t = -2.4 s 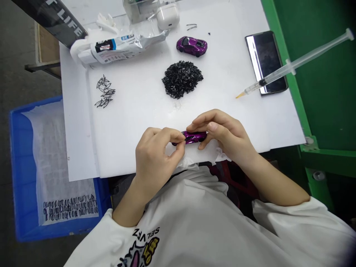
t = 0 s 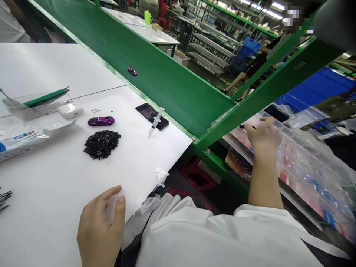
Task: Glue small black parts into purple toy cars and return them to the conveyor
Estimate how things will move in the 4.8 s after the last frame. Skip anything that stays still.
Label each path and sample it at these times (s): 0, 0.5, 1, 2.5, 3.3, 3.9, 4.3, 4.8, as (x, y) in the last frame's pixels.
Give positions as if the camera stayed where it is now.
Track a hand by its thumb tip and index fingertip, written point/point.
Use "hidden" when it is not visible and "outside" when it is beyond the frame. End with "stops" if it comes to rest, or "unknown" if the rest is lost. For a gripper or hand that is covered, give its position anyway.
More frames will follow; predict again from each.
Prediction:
purple toy car: (132, 71) (132, 71) (132, 71) (146, 87) (110, 196) (117, 198) (113, 196) (96, 198)
clear glue syringe: (157, 120) (157, 120) (157, 120) (157, 120) (157, 120) (157, 120) (158, 126) (128, 167)
left hand: (120, 193)/(120, 190) (117, 198)/(120, 192) (117, 193)/(122, 191) (90, 203)/(105, 201) (86, 215)/(97, 208) (115, 202)/(119, 179) (123, 200)/(119, 186) (116, 193)/(114, 187)
right hand: (246, 125)/(261, 120) (182, 121)/(180, 117) (166, 124)/(162, 116) (146, 90)/(150, 87) (121, 191)/(111, 201) (162, 136)/(160, 126) (150, 120)/(151, 130) (132, 148)/(137, 174)

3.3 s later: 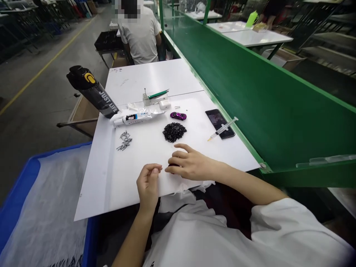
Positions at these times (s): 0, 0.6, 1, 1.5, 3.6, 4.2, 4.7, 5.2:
purple toy car: (173, 165) (174, 170) (173, 167) (166, 162) stops
clear glue syringe: (224, 128) (224, 128) (226, 132) (195, 154) (201, 159) (205, 162) (205, 144) (215, 129)
left hand: (156, 168)/(161, 168) (169, 172)/(177, 159) (173, 175)/(175, 164) (172, 167)/(172, 163) stops
right hand: (176, 168)/(169, 170) (224, 142)/(226, 133) (221, 124)/(217, 133) (205, 141)/(196, 162) (204, 155)/(199, 166) (199, 155)/(197, 169) (203, 133)/(190, 159) (190, 132)/(188, 134)

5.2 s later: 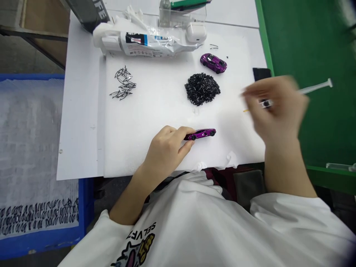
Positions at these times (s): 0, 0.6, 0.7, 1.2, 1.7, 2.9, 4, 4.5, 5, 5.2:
small black part: hidden hidden hidden hidden (209, 107) (211, 112) (198, 138) hidden hidden hidden
right hand: (248, 91)/(230, 95) (209, 101)/(209, 105) (209, 101)/(210, 105) (213, 104)/(214, 110) (215, 110)/(211, 110) (215, 112)/(211, 114) (202, 136)/(199, 139) (203, 137)/(196, 140) (218, 127)/(211, 129) (210, 139)/(201, 132)

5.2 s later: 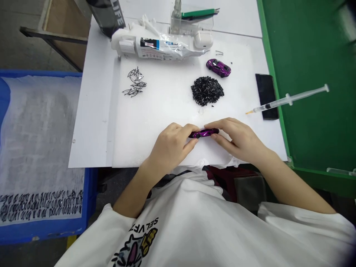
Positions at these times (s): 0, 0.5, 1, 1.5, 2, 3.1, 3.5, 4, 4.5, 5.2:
purple toy car: (204, 133) (203, 140) stops
bunch of thin black trim pieces: (135, 82) (135, 82) (133, 89) (137, 89) (151, 98) (161, 98) (165, 96) stops
thin black trim piece: hidden hidden hidden hidden hidden hidden hidden (173, 94) (220, 169) (206, 186)
crumpled white tissue: (204, 162) (195, 168) (194, 167) (195, 166) (194, 166) (193, 166) (193, 166) (192, 166) (193, 176) (198, 177)
left hand: (195, 140)/(198, 129) (172, 173)/(174, 170) (184, 172)/(182, 170) (190, 176)/(186, 179) (189, 173)/(192, 174) (186, 169)/(192, 163) (187, 169)/(192, 162) (188, 172)/(190, 164) (187, 177)/(194, 181) (210, 193)/(203, 187)
right hand: (214, 136)/(206, 130) (172, 106)/(164, 107) (139, 105)/(134, 87) (134, 115)/(122, 94) (131, 88)/(126, 76) (175, 101)/(161, 95) (185, 91)/(174, 92) (168, 91)/(174, 93) (222, 170)/(223, 175) (212, 191)/(209, 191)

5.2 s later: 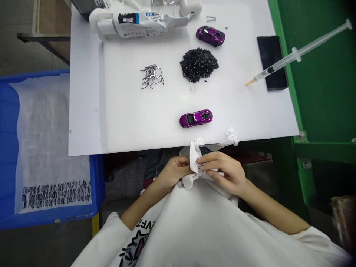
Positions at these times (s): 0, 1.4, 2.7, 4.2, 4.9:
thin black trim piece: (200, 165) hidden (203, 107) hidden hidden
crumpled white tissue: (194, 159) (193, 146) stops
left hand: (203, 172)/(198, 168) (185, 167)/(188, 155) (194, 107)/(194, 106) (189, 121)/(194, 117) (184, 127)/(190, 110)

